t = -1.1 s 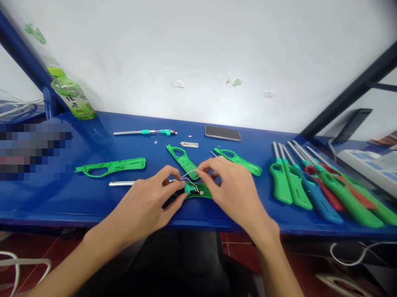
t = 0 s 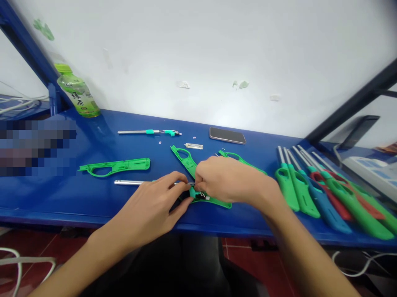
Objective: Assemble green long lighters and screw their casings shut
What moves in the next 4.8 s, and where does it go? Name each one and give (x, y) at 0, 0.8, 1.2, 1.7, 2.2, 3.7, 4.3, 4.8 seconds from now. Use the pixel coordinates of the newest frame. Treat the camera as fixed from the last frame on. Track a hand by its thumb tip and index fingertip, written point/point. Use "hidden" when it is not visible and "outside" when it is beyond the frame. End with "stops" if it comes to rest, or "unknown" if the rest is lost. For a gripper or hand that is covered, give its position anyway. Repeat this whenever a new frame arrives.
right hand: (204, 185)/(210, 196) (212, 204)/(211, 200) (206, 200)/(209, 205) (204, 192)/(209, 197) (203, 194)/(208, 200) (202, 197)/(197, 198) (201, 195)/(194, 193) (200, 195)/(204, 198)

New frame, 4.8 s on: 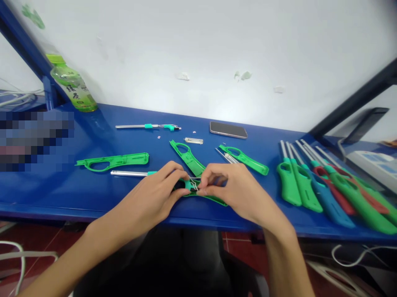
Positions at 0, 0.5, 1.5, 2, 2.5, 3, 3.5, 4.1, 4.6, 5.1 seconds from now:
open green long lighter with metal nozzle: (189, 186) (187, 189) (188, 192) (190, 194) (193, 199) (195, 203) (196, 201) (193, 199) stops
left hand: (187, 188)/(189, 183) (179, 182)/(186, 187) (171, 186)/(184, 192) (168, 192)/(187, 192) (173, 198)/(193, 199) (184, 199)/(191, 202) (175, 196)/(196, 196) (167, 188)/(172, 193) (167, 190)/(172, 194) (184, 190)/(189, 193)
right hand: (199, 191)/(203, 193) (199, 196)/(201, 196) (213, 191)/(221, 202) (211, 224)/(196, 222) (207, 206)/(204, 192) (204, 209)/(203, 196) (207, 206)/(206, 194) stops

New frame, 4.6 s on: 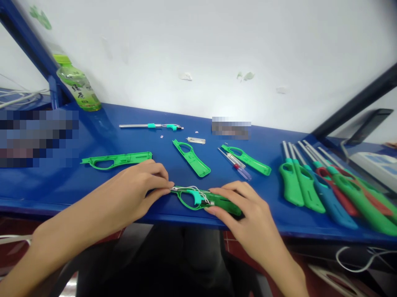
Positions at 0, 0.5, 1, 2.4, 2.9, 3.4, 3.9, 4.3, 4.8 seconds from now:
small clear gas cartridge: (197, 140) (197, 140) (197, 140) (197, 140) (197, 140) (197, 140) (197, 140) (193, 139) (216, 118)
left hand: (170, 188)/(174, 193) (187, 189)/(191, 192) (187, 190)/(191, 194) (186, 189)/(191, 195) (184, 189)/(191, 195) (180, 189)/(190, 195) (171, 190)/(189, 191) (182, 182)/(190, 186) (160, 135)/(156, 129)
right hand: (209, 205)/(209, 194) (208, 205)/(208, 193) (209, 205)/(208, 193) (209, 205)/(208, 192) (209, 205)/(209, 192) (209, 205)/(208, 192) (203, 138)/(200, 137) (189, 139)/(190, 131) (208, 122)/(212, 114)

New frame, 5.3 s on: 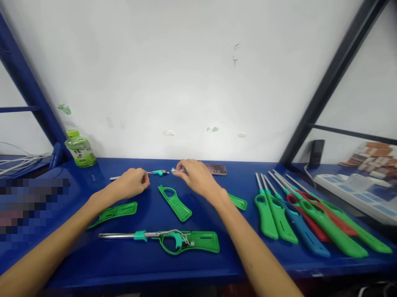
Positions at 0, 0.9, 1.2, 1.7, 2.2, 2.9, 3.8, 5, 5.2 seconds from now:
small clear gas cartridge: (179, 172) (181, 213) (175, 217) (173, 220) (174, 222) (164, 241) (182, 223) (206, 235) (204, 233)
tiny white plastic piece: (152, 193) (161, 221) (156, 217) (157, 219) (157, 220) (149, 235) (167, 225) hidden hidden
left hand: (155, 183)/(150, 183) (151, 220)/(157, 224) (148, 221)/(153, 219) (146, 223)/(152, 226) (147, 225)/(151, 226) (124, 243)/(128, 268) unknown
right hand: (175, 174)/(177, 171) (171, 212)/(171, 216) (166, 219)/(166, 224) (165, 222)/(165, 225) (164, 227)/(164, 228) (155, 248)/(170, 256) (177, 228)/(173, 222) (200, 236)/(190, 238) (203, 235)/(191, 238)

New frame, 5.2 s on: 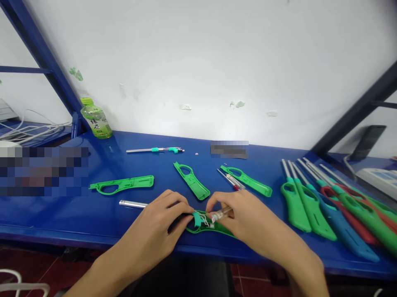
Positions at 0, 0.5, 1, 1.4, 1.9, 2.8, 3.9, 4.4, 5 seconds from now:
small clear gas cartridge: (222, 214) (221, 213) (215, 211) (216, 214) (215, 214) (225, 215) (217, 210) (219, 210) (219, 198)
left hand: (189, 212)/(197, 216) (189, 212)/(196, 215) (189, 212)/(195, 213) (190, 212)/(194, 214) (189, 212)/(195, 213) (189, 211)/(192, 215) (193, 213)/(187, 217) (192, 214)/(198, 215) (195, 209)/(201, 209)
right hand: (221, 215)/(208, 217) (222, 213)/(207, 215) (212, 209)/(201, 214) (216, 212)/(196, 211) (215, 213)/(196, 216) (220, 215)/(208, 214) (222, 208)/(203, 211) (223, 206)/(204, 209) (210, 211)/(211, 198)

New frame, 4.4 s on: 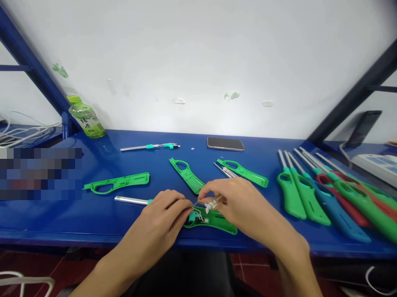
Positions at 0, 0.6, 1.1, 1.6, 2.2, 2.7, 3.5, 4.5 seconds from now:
small clear gas cartridge: (215, 203) (214, 191) (213, 191) (214, 197) (215, 196) (214, 197) (214, 199) (211, 203)
left hand: (187, 208)/(194, 209) (190, 204)/(196, 203) (191, 205)/(198, 202) (191, 202)/(198, 201) (188, 204)/(202, 196) (190, 205)/(198, 201) (190, 206)/(197, 202) (189, 209)/(195, 207)
right hand: (218, 199)/(199, 203) (206, 204)/(206, 192) (208, 197)/(206, 198) (210, 200)/(203, 202) (206, 198)/(201, 200) (205, 200)/(200, 202) (204, 202)/(198, 205) (202, 206)/(194, 206)

